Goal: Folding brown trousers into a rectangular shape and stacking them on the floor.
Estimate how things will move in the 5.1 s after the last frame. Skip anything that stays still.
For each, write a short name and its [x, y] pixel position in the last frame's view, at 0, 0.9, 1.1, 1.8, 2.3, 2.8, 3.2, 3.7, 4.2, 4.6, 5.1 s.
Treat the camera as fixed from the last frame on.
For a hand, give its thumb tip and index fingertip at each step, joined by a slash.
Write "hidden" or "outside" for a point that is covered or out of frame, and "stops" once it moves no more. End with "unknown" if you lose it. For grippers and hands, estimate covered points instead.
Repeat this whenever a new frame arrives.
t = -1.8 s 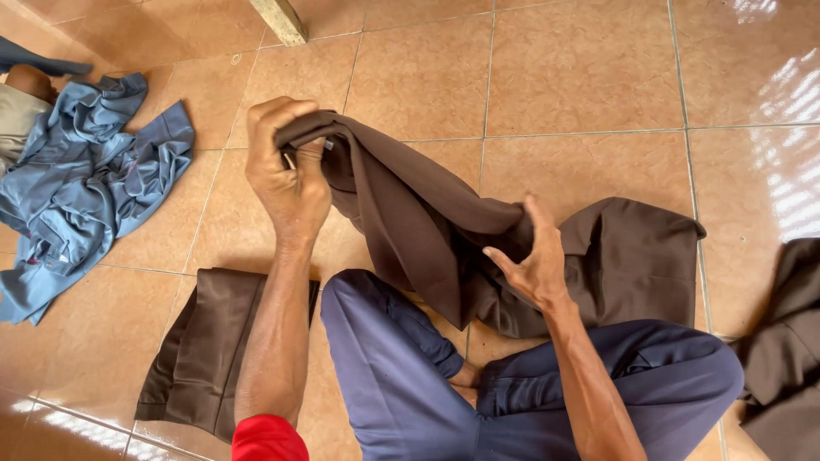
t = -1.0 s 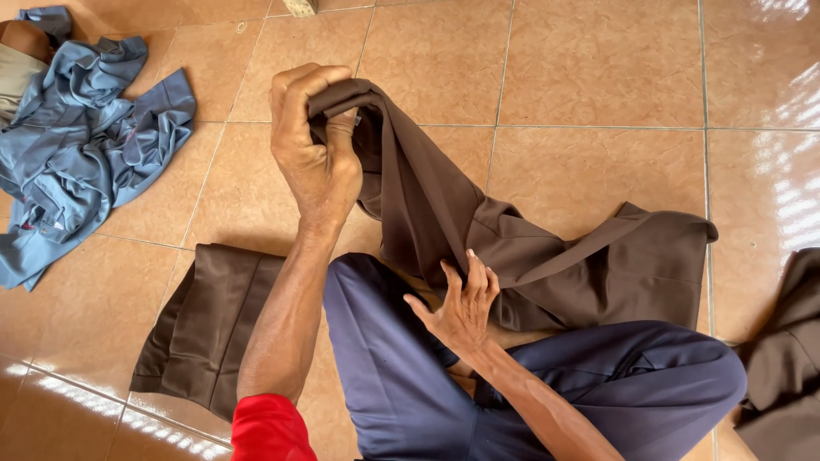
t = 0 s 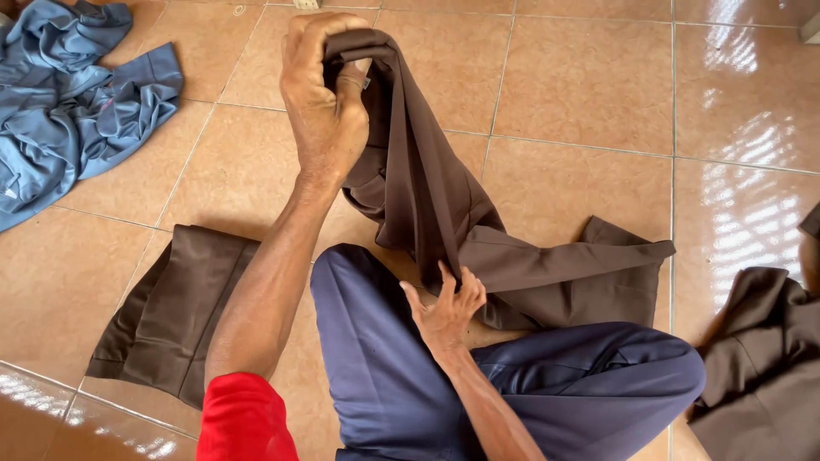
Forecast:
brown trousers: [468, 230] [573, 128] [539, 219] [540, 206] [553, 238] [559, 234] [535, 227] [543, 225] [541, 223] [551, 229] [559, 237]
left hand: [360, 60]/[367, 30] [308, 90]/[308, 71] [353, 234]/[370, 232] [366, 228]/[383, 224] [401, 321]/[417, 312] [434, 204]/[436, 205] [368, 186]/[354, 192] [401, 234]/[381, 218] [429, 255]/[428, 249] [437, 232]/[433, 218] [456, 275]/[447, 265]
right hand: [405, 279]/[444, 263] [659, 229]/[654, 240] [578, 295]/[567, 280] [637, 277]/[630, 277] [636, 297]/[634, 285] [642, 296]/[636, 289] [634, 298]/[626, 290] [623, 309]/[621, 292] [540, 289]/[539, 277] [473, 260]/[476, 248] [473, 267]/[477, 243]

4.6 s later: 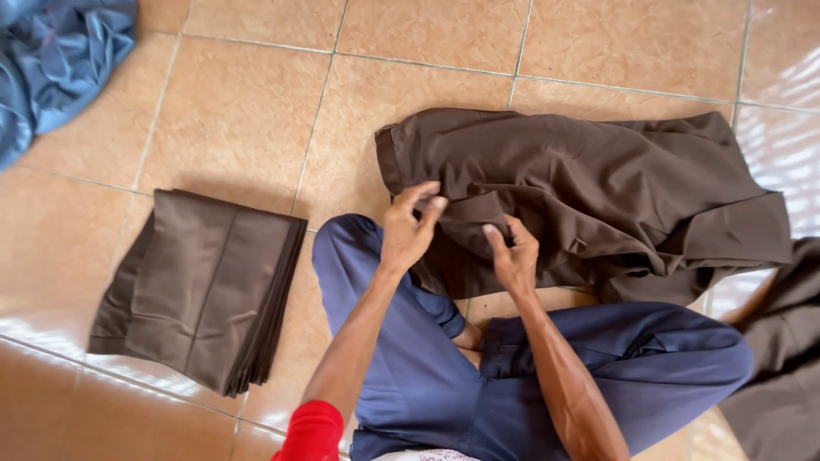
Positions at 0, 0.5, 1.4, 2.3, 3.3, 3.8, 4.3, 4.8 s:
brown trousers: [577, 199] [583, 206] [583, 203] [579, 213] [556, 200] [539, 188] [570, 60] [511, 167]
left hand: [444, 205]/[439, 188] [466, 249]/[454, 237] [420, 299]/[425, 279] [424, 269]/[430, 260] [337, 165]/[345, 155] [333, 103]/[342, 89] [264, 13]/[276, 25] [300, 199]/[300, 190]
right hand: [484, 232]/[488, 219] [484, 242]/[490, 215] [512, 231]/[518, 225] [452, 278]/[446, 265] [516, 248]/[498, 240] [533, 228]/[543, 229] [716, 189]/[703, 207] [534, 256]/[528, 254]

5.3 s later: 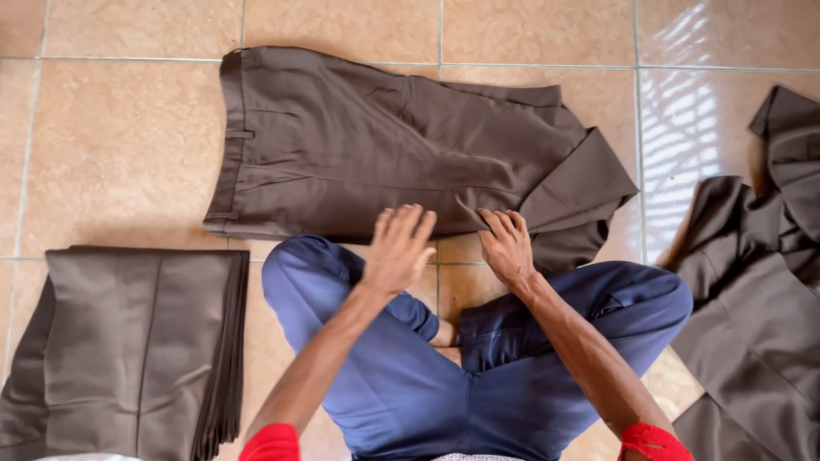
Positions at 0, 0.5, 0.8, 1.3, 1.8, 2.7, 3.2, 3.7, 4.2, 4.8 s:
brown trousers: [429, 154] [418, 161] [376, 165] [402, 156] [387, 162] [385, 161] [392, 160] [398, 162] [410, 163] [411, 163]
left hand: [424, 238]/[425, 206] [352, 210]/[362, 177] [284, 210]/[296, 177] [264, 193]/[276, 179] [253, 212]/[254, 202] [258, 212]/[258, 202] [261, 211]/[261, 200] [322, 207]/[321, 180] [372, 228]/[371, 208] [367, 227]/[369, 209]
right hand: [482, 229]/[480, 231] [497, 220]/[501, 222] [536, 188]/[540, 188] [591, 194]/[595, 203] [585, 216]/[580, 214] [596, 209]/[598, 205] [571, 212]/[576, 216] [574, 223]/[583, 218] [563, 216]/[572, 219] [558, 218]/[567, 222]

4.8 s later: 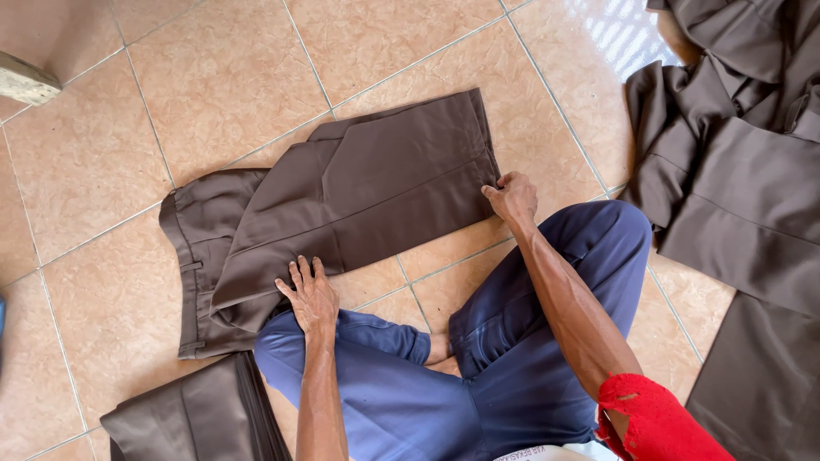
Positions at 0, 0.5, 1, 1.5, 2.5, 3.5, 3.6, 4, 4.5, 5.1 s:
brown trousers: [327, 205] [325, 206] [326, 217] [358, 229] [352, 234] [343, 215] [352, 216] [337, 211] [342, 221] [337, 221]
left hand: [319, 277]/[314, 260] [317, 282]/[313, 261] [324, 284]/[325, 263] [379, 247]/[371, 231] [177, 347]/[186, 355] [237, 345]/[215, 338] [246, 331]/[231, 320] [223, 299]/[238, 289] [280, 333]/[255, 310] [268, 190]/[264, 168]
right hand: [487, 189]/[499, 188] [497, 183]/[508, 186] [506, 149]/[521, 142] [557, 168]/[580, 168] [573, 138]/[581, 134] [599, 148]/[597, 147] [594, 155]/[596, 156] [579, 130]/[578, 126] [605, 171]/[612, 159] [474, 98]/[464, 82]

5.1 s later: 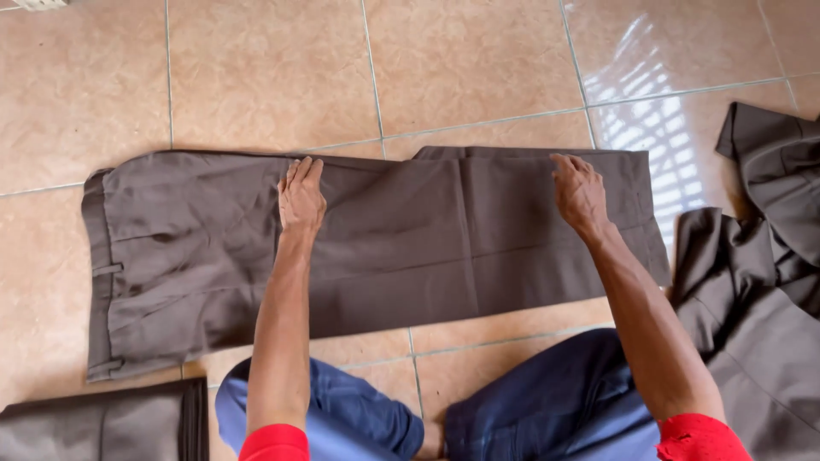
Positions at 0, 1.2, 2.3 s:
brown trousers: [378, 243] [368, 213] [375, 211]
left hand: [316, 186]/[321, 163] [277, 140]/[272, 143] [343, 287]/[346, 284]
right hand: [557, 175]/[553, 157] [569, 117]/[575, 117] [641, 230]/[649, 239]

